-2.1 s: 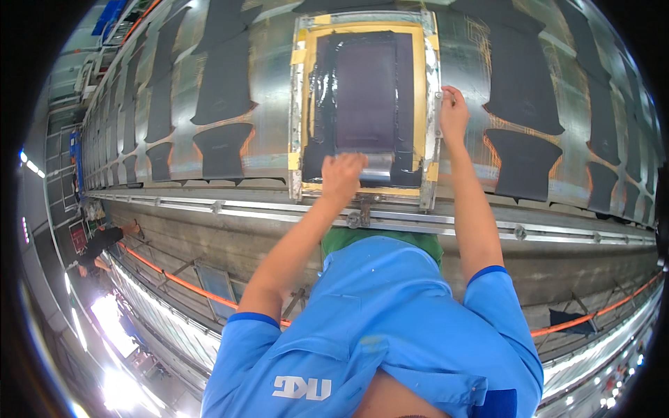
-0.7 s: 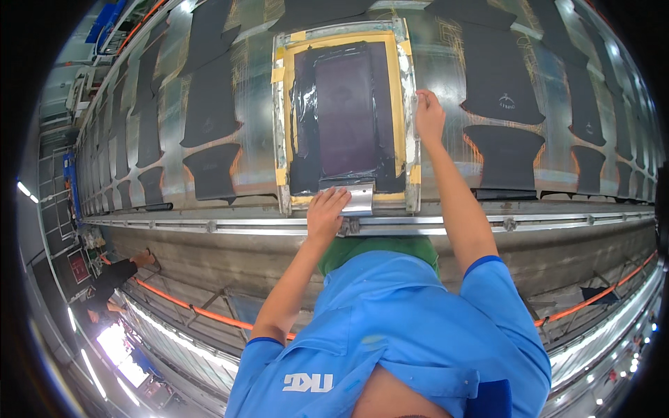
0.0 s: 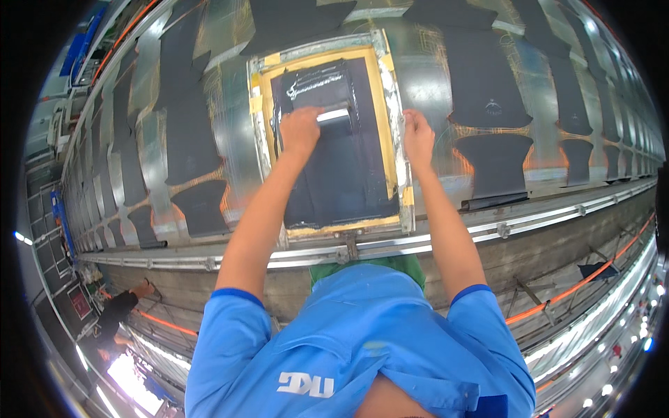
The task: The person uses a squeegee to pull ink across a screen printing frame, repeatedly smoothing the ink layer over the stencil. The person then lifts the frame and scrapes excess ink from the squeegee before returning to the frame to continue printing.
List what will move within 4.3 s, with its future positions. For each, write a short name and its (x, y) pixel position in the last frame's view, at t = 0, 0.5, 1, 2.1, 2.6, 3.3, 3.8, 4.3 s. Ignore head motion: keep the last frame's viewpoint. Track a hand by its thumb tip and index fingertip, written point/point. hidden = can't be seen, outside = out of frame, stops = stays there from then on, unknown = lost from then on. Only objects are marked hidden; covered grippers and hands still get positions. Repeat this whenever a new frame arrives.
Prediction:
screen printing frame: (330, 138) (332, 133) (335, 132) (334, 138) (339, 135) (336, 130) (352, 124) (388, 129)
metal squeegee: (323, 115) (329, 147) (335, 150) (347, 198) (328, 72) (357, 210) (357, 218) (346, 220)
left hand: (312, 122)/(322, 111) (319, 148)/(328, 139) (319, 149)/(330, 142) (335, 198)/(343, 190) (314, 82)/(320, 78) (347, 219)/(354, 208) (355, 230)/(356, 211) (344, 232)/(347, 215)
right hand: (410, 115)/(407, 113) (416, 115)/(413, 113) (416, 116)/(412, 114) (416, 112)/(414, 109) (416, 118)/(415, 117) (420, 101)/(415, 99) (436, 114)/(434, 112) (458, 119)/(460, 120)

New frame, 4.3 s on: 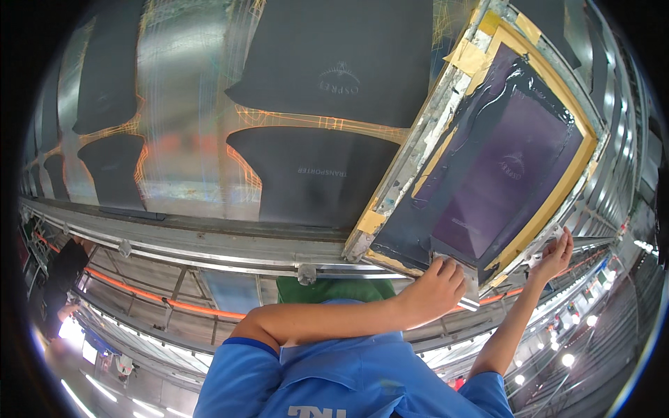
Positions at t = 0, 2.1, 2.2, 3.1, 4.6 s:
screen printing frame: (498, 162) (400, 101) (393, 98) (382, 102) (368, 113)
metal squeegee: (455, 280) (374, 244) (352, 230) (332, 28) (386, 4)
left hand: (449, 293)/(458, 276) (358, 260)/(376, 241) (331, 250)/(334, 229) (332, 61)/(313, 32) (366, 8)/(381, 0)
right hand: (567, 235)/(564, 229) (521, 158)/(516, 148) (514, 150)/(509, 139) (486, 127)/(485, 116) (483, 135)/(477, 128)

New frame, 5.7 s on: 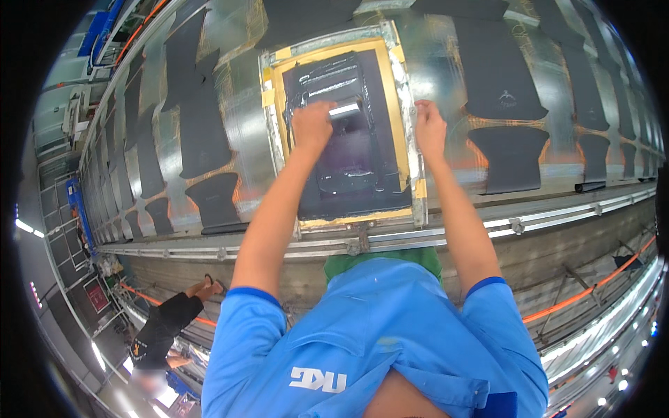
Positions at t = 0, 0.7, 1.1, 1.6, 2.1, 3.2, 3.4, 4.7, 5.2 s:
screen printing frame: (341, 125) (340, 129) (341, 127) (342, 129) (343, 128) (348, 123) (326, 124) (212, 167) (210, 169)
metal squeegee: (337, 112) (333, 79) (349, 198) (331, 76) (351, 189) (363, 202) (346, 206) (210, 178) (204, 155)
left hand: (323, 116)/(332, 106) (321, 87)/(327, 79) (339, 199)/(348, 193) (320, 85)/(325, 78) (341, 193)/(350, 185) (358, 208)/(363, 198) (338, 215)/(341, 201) (208, 186)/(207, 175) (198, 160)/(202, 152)
right hand: (420, 106)/(417, 105) (418, 104)/(417, 103) (420, 104)/(417, 102) (420, 107)/(418, 106) (421, 102)/(419, 99) (426, 87)/(422, 84) (406, 88)/(404, 84) (254, 141)/(257, 137) (252, 143)/(255, 140)

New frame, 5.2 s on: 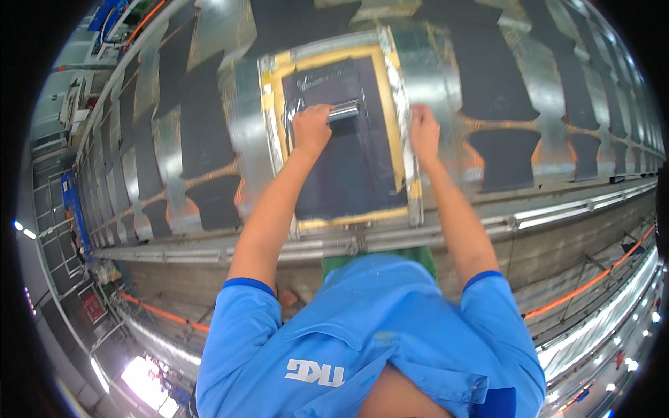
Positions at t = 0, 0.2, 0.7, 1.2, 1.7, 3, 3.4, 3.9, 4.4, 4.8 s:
screen printing frame: (339, 131) (343, 130) (340, 134) (342, 130) (342, 135) (344, 133) (327, 131) (217, 161) stops
metal squeegee: (334, 112) (347, 178) (329, 81) (339, 129) (339, 115) (347, 185) (337, 211) (232, 217) (228, 232) (214, 155)
left hand: (322, 117)/(331, 107) (337, 181)/(345, 174) (319, 88)/(323, 80) (324, 131)/(335, 124) (326, 116)/(336, 109) (337, 185)/(345, 181) (331, 214)/(336, 204) (226, 228)/(229, 213) (223, 238)/(227, 228) (206, 162)/(210, 150)
right hand: (416, 109)/(414, 107) (423, 106)/(419, 104) (418, 111)/(415, 109) (420, 109)/(417, 109) (417, 111)/(415, 110) (416, 106)/(412, 103) (402, 98)/(399, 96) (263, 137)/(263, 134) stops

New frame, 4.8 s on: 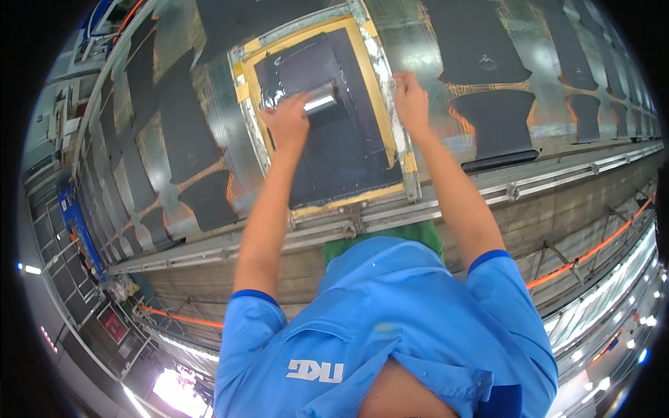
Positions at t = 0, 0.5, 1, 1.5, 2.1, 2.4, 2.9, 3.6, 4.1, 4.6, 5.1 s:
screen printing frame: (324, 113) (322, 114) (321, 110) (319, 106) (322, 111) (322, 109) (274, 124) (206, 165) stops
metal squeegee: (314, 101) (320, 105) (316, 127) (320, 126) (311, 72) (334, 161) (300, 195) (228, 229) (199, 157) (204, 160) (207, 180)
left hand: (300, 111)/(307, 95) (304, 111)/(314, 101) (306, 131)/(313, 123) (307, 129)/(316, 122) (296, 78)/(301, 74) (323, 166)/(333, 159) (298, 208)/(299, 190) (227, 238)/(225, 224) (196, 165)/(195, 152) (196, 164)/(201, 155) (200, 186)/(204, 176)
right hand: (399, 79)/(397, 77) (398, 77)/(395, 76) (398, 78)/(395, 77) (400, 79)/(397, 79) (398, 80)/(396, 78) (400, 75)/(396, 74) (344, 76)/(343, 74) (244, 129)/(246, 126) stops

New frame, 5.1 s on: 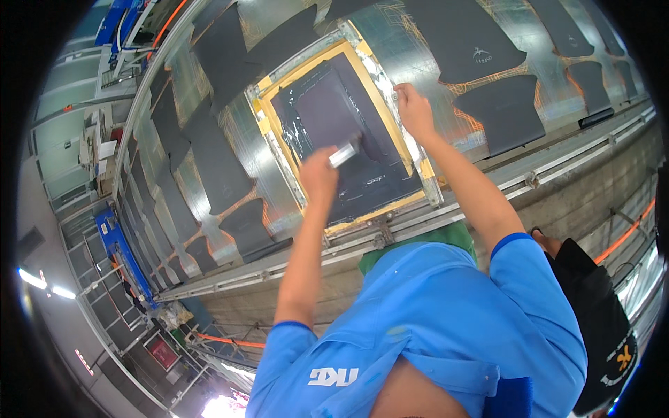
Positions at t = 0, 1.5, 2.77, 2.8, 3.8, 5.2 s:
screen printing frame: (340, 132) (340, 138) (331, 135) (323, 140) (243, 195) (243, 192)
metal squeegee: (339, 156) (357, 192) (365, 207) (358, 210) (268, 257) (245, 224)
left hand: (328, 164)/(334, 150) (344, 198)/(352, 188) (354, 213)/(356, 205) (351, 217)/(352, 208) (266, 265)/(265, 254) (240, 226)/(243, 218)
right hand: (399, 91)/(397, 89) (399, 87)/(396, 85) (388, 78)/(385, 75) (384, 79)/(381, 77) (273, 159)/(274, 155) (277, 159)/(279, 156)

